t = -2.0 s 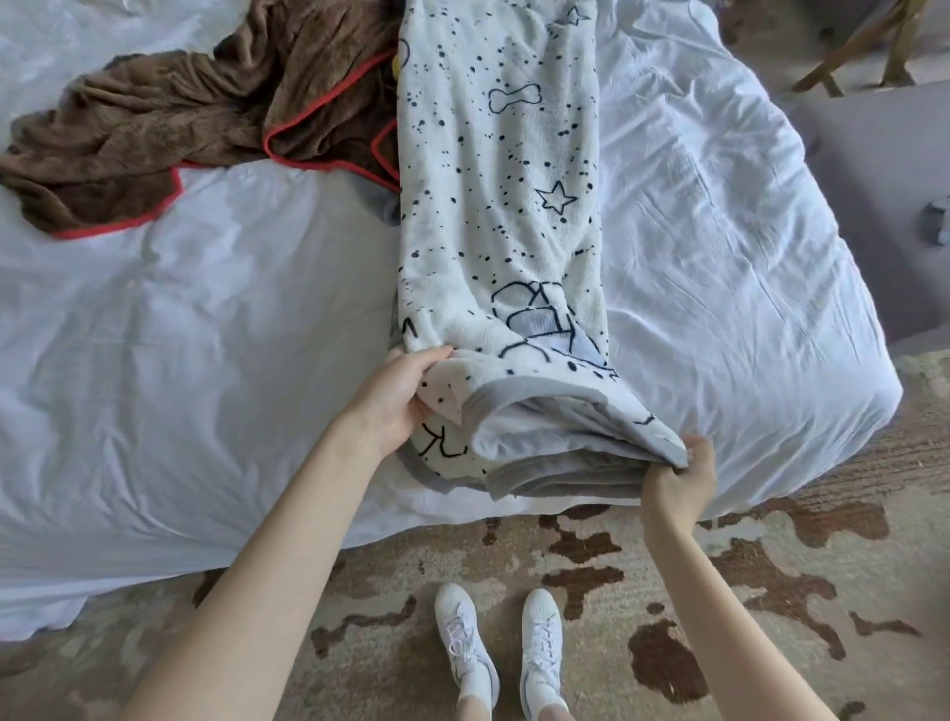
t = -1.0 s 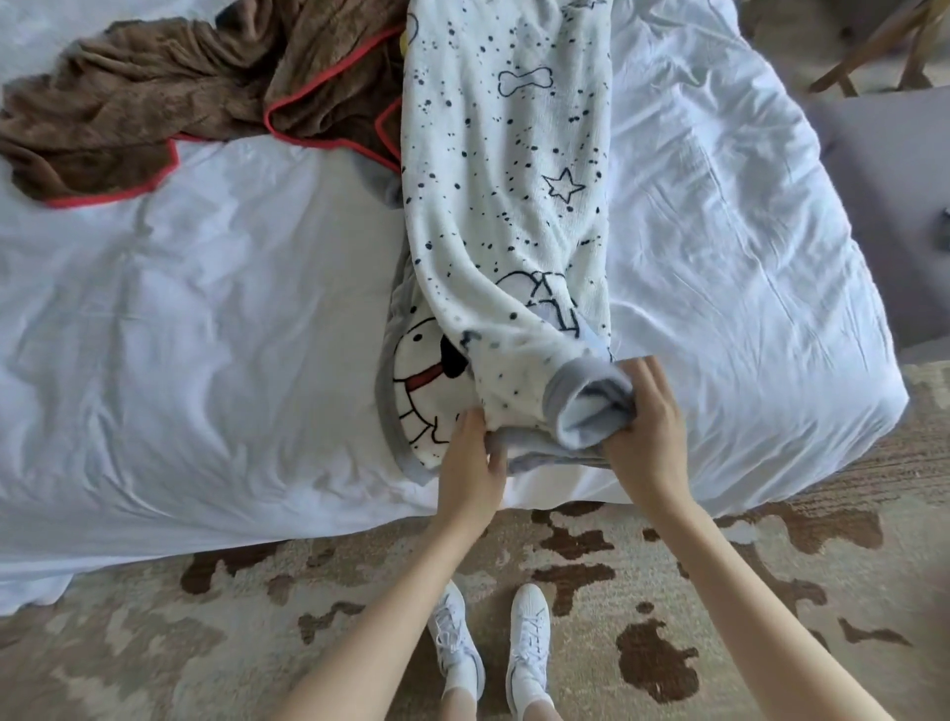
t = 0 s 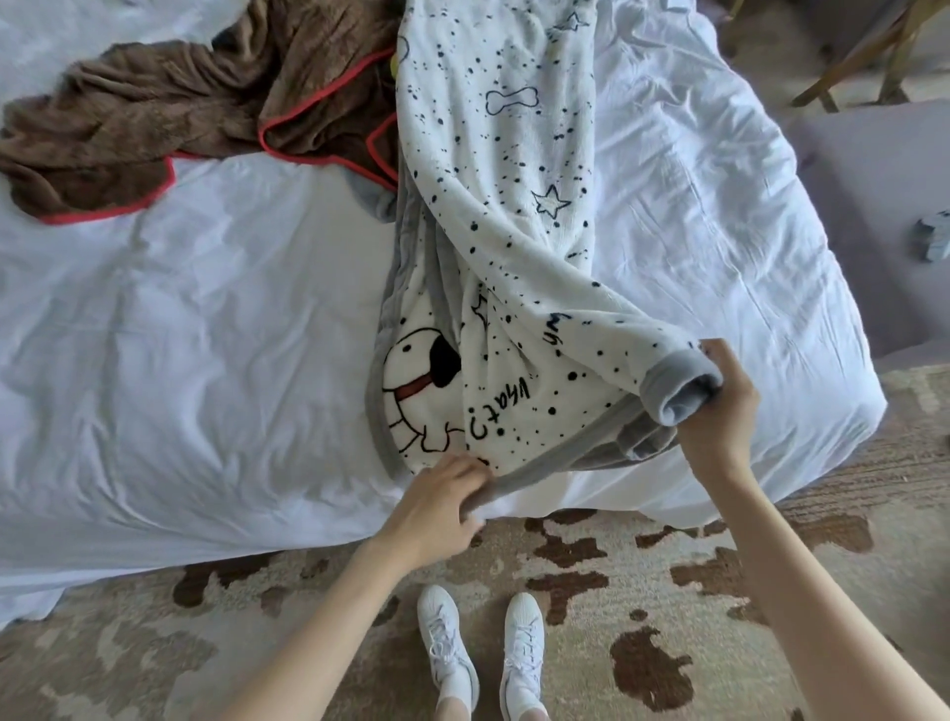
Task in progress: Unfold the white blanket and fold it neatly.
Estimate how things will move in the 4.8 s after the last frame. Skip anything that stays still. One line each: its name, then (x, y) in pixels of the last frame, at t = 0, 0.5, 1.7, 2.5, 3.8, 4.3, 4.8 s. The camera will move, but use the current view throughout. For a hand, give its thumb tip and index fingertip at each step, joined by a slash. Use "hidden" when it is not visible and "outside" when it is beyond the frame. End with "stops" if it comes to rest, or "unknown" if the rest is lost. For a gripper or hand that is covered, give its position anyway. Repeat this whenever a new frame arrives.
left hand: (481, 506)/(495, 489) (517, 434)/(506, 448) (501, 387)/(473, 400) (430, 431)/(426, 424) (434, 340)/(428, 351) (385, 361)/(374, 367) (386, 367)/(381, 378)
right hand: (681, 381)/(681, 371) (695, 401)/(684, 374) (551, 467)/(540, 445) (651, 502)/(649, 475) (567, 420)/(570, 404) (487, 447)/(471, 421) (594, 366)/(578, 356)

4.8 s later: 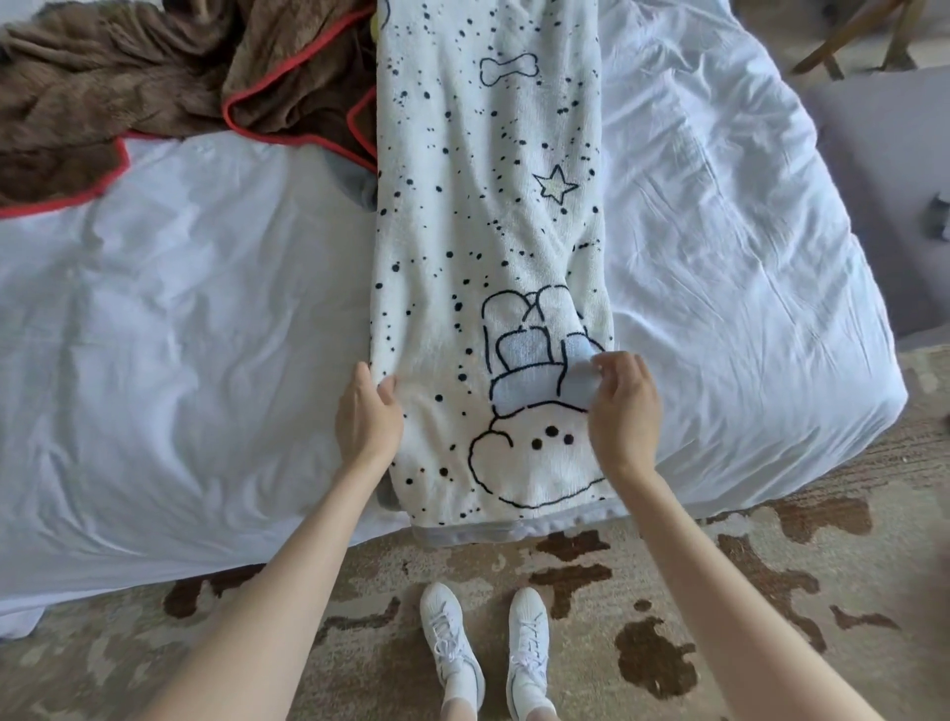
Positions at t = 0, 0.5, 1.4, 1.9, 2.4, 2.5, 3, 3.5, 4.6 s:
white speckled blanket with grey trim: (491, 223) (493, 221) (508, 224) (507, 231) (510, 234) (515, 229) (521, 146) (493, 123) (493, 141)
left hand: (380, 376)/(374, 388) (379, 379)/(376, 393) (391, 382)/(384, 411) (461, 457)/(436, 481) (434, 545)/(411, 555) (428, 542)/(418, 547) (387, 363)/(382, 364) (390, 214)/(375, 226) (439, 209)/(423, 218)
right hand: (612, 372)/(593, 361) (594, 375)/(588, 383) (616, 427)/(631, 445) (575, 507)/(582, 499) (615, 537)/(612, 522) (625, 532)/(622, 515) (660, 365)/(669, 362) (602, 237)/(632, 218) (577, 213)/(605, 217)

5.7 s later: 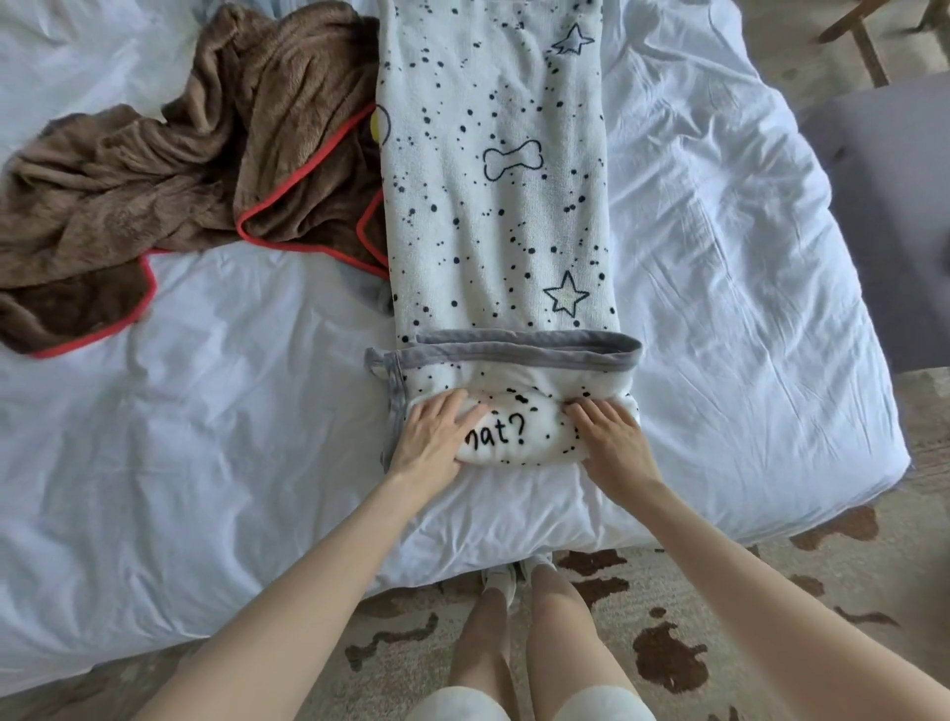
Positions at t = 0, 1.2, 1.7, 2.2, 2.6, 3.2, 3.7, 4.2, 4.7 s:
white speckled blanket with grey trim: (505, 260) (497, 164) (501, 158) (499, 168) (501, 237) (503, 237) (503, 156) (499, 165) (501, 149)
left hand: (442, 448)/(484, 400) (416, 205)/(381, 206) (419, 162)/(380, 175) (429, 191)/(407, 232) (435, 257)/(419, 294) (407, 238)/(413, 275) (429, 108)/(412, 128) (428, 87)/(398, 96) (475, 77)/(478, 33)
right hand: (593, 455)/(572, 411) (576, 208)/(581, 206) (612, 203)/(617, 224) (596, 230)/(590, 247) (611, 288)/(612, 317) (648, 245)/(642, 263) (594, 147)/(611, 153) (571, 116)/(588, 114) (584, 55)/(580, 77)

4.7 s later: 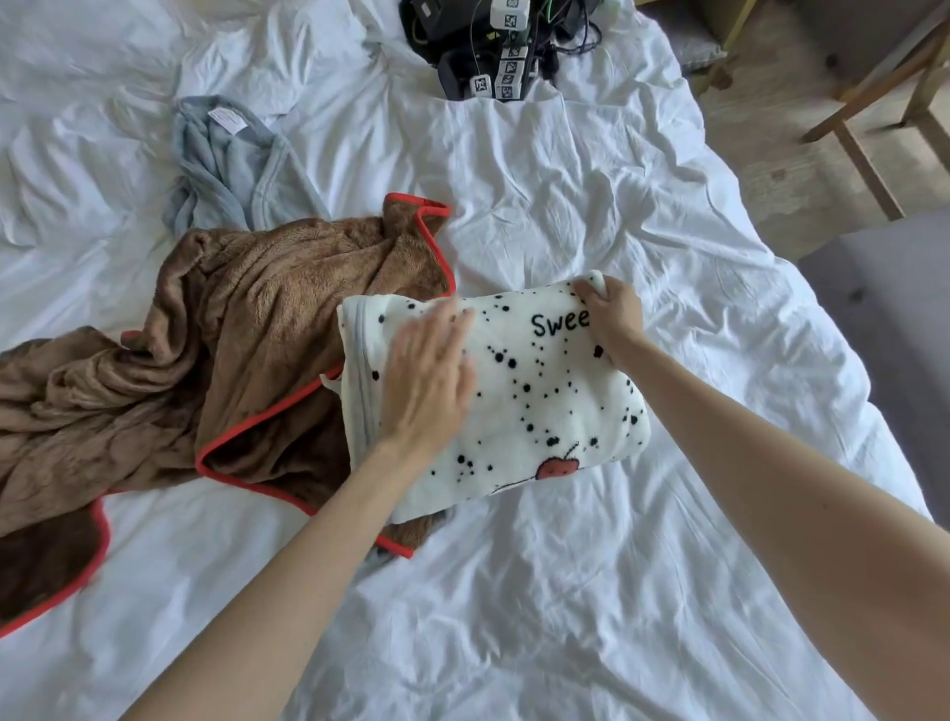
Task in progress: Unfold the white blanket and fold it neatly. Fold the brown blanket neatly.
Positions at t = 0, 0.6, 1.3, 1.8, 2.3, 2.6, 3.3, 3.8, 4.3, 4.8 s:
white speckled blanket with grey trim: (496, 394) (484, 390) (481, 395) (492, 412) (566, 426) (716, 436) (704, 474) stops
brown blanket with red trim: (200, 379) (200, 379) (200, 379) (200, 379) (200, 379) (200, 379) (200, 379) (236, 373) (226, 377) (227, 394)
left hand: (461, 350)/(462, 304) (449, 355)/(443, 317) (397, 369)/(377, 337) (370, 400)/(342, 442) (446, 394)/(442, 406) (572, 403)/(561, 409) (461, 454)/(459, 458) (396, 492)/(379, 486) (270, 471)/(289, 477) outside
right hand: (581, 283)/(578, 298) (509, 346)/(508, 307) (562, 361)/(596, 320) (584, 399)/(600, 406) (683, 400)/(694, 421) (869, 428)/(875, 454) (644, 442)/(656, 406) (464, 465)/(448, 435) (419, 438)/(419, 433) (430, 383)/(430, 373)

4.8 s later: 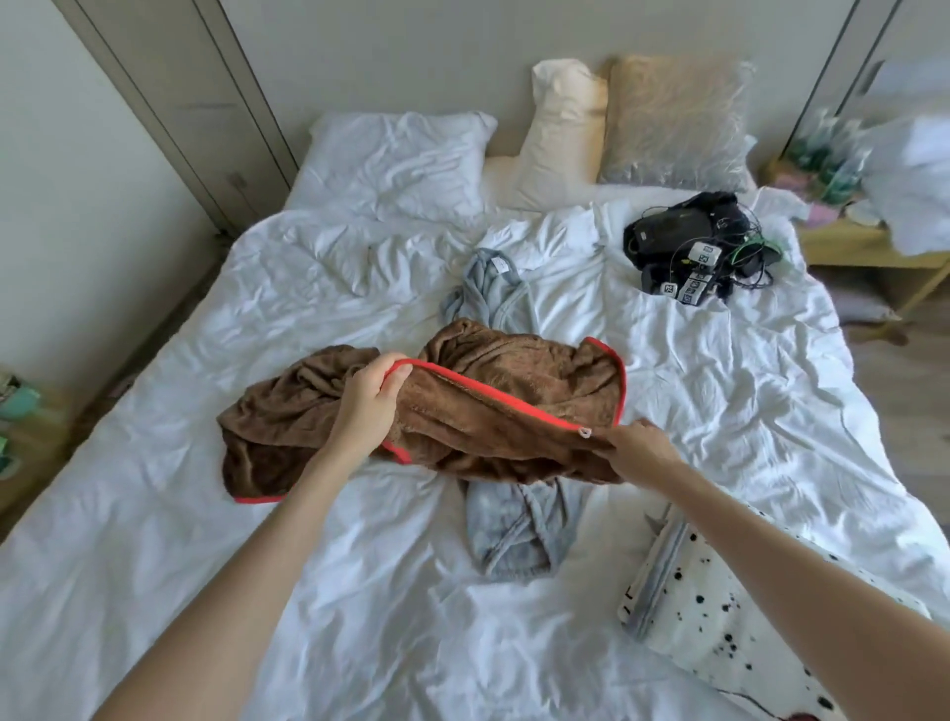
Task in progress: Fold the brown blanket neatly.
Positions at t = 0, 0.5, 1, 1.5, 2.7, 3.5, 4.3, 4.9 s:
brown blanket with red trim: (430, 413) (415, 302) outside (412, 460) (383, 513) (398, 497) (416, 433) (453, 383)
left hand: (404, 365)/(414, 370) (215, 5)/(253, 64) unknown
right hand: (600, 442)/(597, 439) outside unknown

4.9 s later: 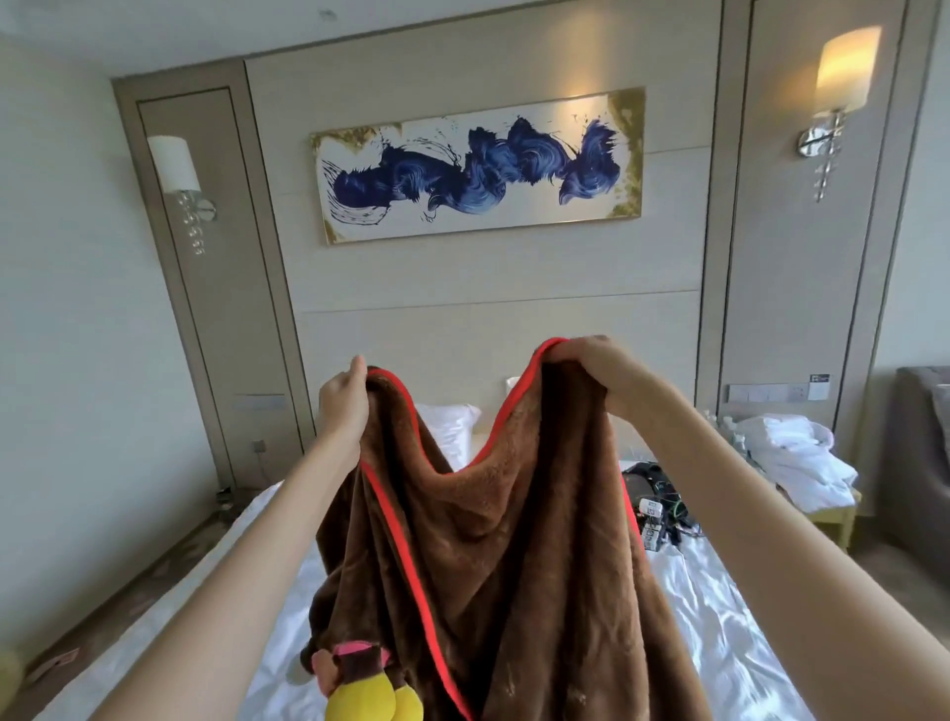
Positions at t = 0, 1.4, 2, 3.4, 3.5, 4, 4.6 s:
brown blanket with red trim: (505, 565) outside outside outside outside outside outside
left hand: (359, 355)/(368, 384) (431, 551)/(431, 550) (505, 538)/(510, 556) (509, 563)/(506, 549) (513, 563)/(508, 551) (533, 578)/(536, 567) (508, 551)/(506, 541)
right hand: (542, 362)/(540, 363) (604, 626)/(602, 621) (556, 581)/(570, 588) (549, 575)/(541, 561) (544, 571)/(539, 563) (549, 567)/(566, 570) (530, 590)/(512, 570)

